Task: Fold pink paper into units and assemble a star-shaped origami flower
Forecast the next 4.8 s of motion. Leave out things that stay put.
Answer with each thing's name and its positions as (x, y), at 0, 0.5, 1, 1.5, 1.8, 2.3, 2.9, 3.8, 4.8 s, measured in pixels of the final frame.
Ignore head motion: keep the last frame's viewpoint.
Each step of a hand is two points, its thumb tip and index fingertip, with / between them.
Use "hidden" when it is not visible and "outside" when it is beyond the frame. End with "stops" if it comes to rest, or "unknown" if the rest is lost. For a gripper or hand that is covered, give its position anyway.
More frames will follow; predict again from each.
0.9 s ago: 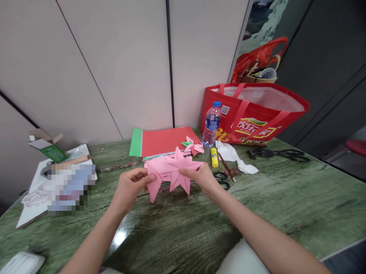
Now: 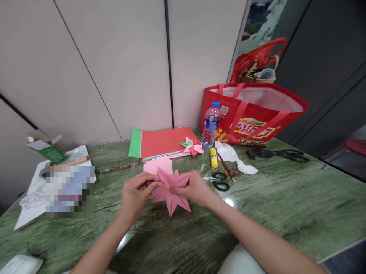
left hand: (162, 183)/(160, 183) (163, 183)/(159, 184) (167, 185)/(162, 188) (167, 184)/(162, 188) (169, 187)/(161, 190) (169, 187)/(161, 196) (171, 188)/(159, 197) (173, 193)/(165, 178) (166, 183)/(161, 180)
right hand: (173, 190)/(179, 193) (173, 192)/(182, 195) (170, 195)/(181, 198) (170, 199)/(181, 199) (171, 197)/(180, 199) (171, 199)/(178, 201) (171, 199)/(177, 201) (171, 202)/(179, 201) (170, 186)/(171, 181)

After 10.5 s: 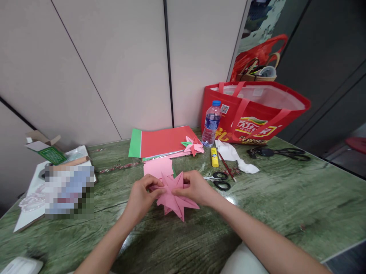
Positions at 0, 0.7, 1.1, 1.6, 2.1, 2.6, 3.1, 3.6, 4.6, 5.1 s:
pink origami star flower: (174, 193) (173, 192) (173, 192) (172, 193) (173, 188) (174, 176) (172, 180) (173, 182) (170, 183) (166, 183)
left hand: (166, 189)/(164, 189) (163, 189)/(163, 189) (165, 190)/(165, 192) (166, 184)/(159, 186) (158, 176)/(156, 173) (162, 175)/(153, 163) (165, 179)/(160, 166) (167, 182)/(156, 159) (165, 180)/(157, 165) (159, 178)/(150, 163)
right hand: (174, 192)/(173, 190) (175, 191)/(173, 190) (174, 191)/(172, 190) (173, 192)/(172, 188) (173, 187)/(172, 183) (177, 174)/(176, 171) (173, 180)/(172, 175) (174, 180)/(173, 177) (171, 180)/(170, 179) (177, 169)/(176, 161)

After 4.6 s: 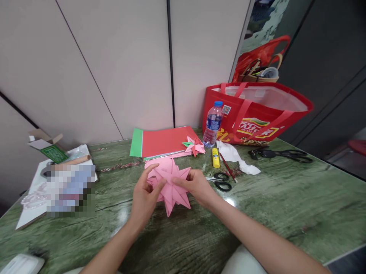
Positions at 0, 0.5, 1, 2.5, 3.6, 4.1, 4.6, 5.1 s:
pink origami star flower: (171, 183) (167, 183) (172, 189) (166, 184) (171, 188) (172, 194) (173, 181) (173, 176)
left hand: (166, 180)/(158, 165) (160, 177)/(152, 163) (167, 182)/(160, 167) (162, 179)/(154, 166) (169, 184)/(162, 171) (170, 189)/(170, 173) (155, 177)/(156, 174) (165, 185)/(169, 181)
right hand: (173, 180)/(171, 179) (179, 169)/(177, 161) (179, 170)/(173, 159) (174, 202)/(169, 181) (174, 190)/(172, 182) (174, 196)/(172, 189) (174, 181)/(177, 179) (175, 178)/(178, 178)

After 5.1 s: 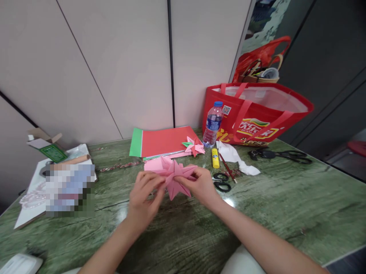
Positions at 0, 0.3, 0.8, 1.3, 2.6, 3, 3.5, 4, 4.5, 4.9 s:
pink origami star flower: (173, 177) (173, 174) (173, 175) (171, 178) (171, 197) (171, 198) (171, 187) (170, 184) (166, 189) (169, 188)
left hand: (164, 185)/(168, 181) (163, 189)/(171, 183) (160, 190)/(167, 183) (156, 184)/(151, 172) (158, 182)/(163, 177) (163, 190)/(164, 179) (165, 187)/(151, 161) (165, 188)/(157, 177) (163, 190)/(158, 196) (164, 200)/(168, 204)
right hand: (175, 178)/(178, 178) (177, 177)/(177, 176) (178, 178)/(178, 178) (175, 182)/(175, 180) (178, 198)/(178, 195) (178, 194)/(182, 193) (175, 185)/(180, 177) (174, 178)/(172, 175) (168, 185)/(169, 181) (169, 185)/(169, 183)

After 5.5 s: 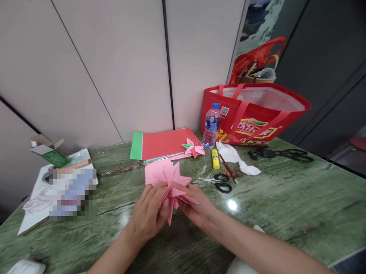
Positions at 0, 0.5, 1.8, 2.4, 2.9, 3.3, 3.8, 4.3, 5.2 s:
pink origami star flower: (172, 189) (170, 185) (170, 196) (172, 194) (171, 191) stops
left hand: (165, 201)/(172, 192) (160, 182)/(155, 174) (166, 184)/(158, 173) (174, 190)/(174, 195) (164, 183)/(159, 171) (161, 184)/(157, 181) (158, 182)/(152, 181) (158, 184)/(154, 175) (162, 183)/(156, 172)
right hand: (173, 184)/(173, 183) (173, 182)/(173, 179) (170, 203)/(170, 190) (173, 198)/(173, 187) (173, 191)/(176, 181) (172, 190)/(174, 181) (172, 190)/(172, 179) (173, 189)/(173, 179) (171, 192)/(172, 184)

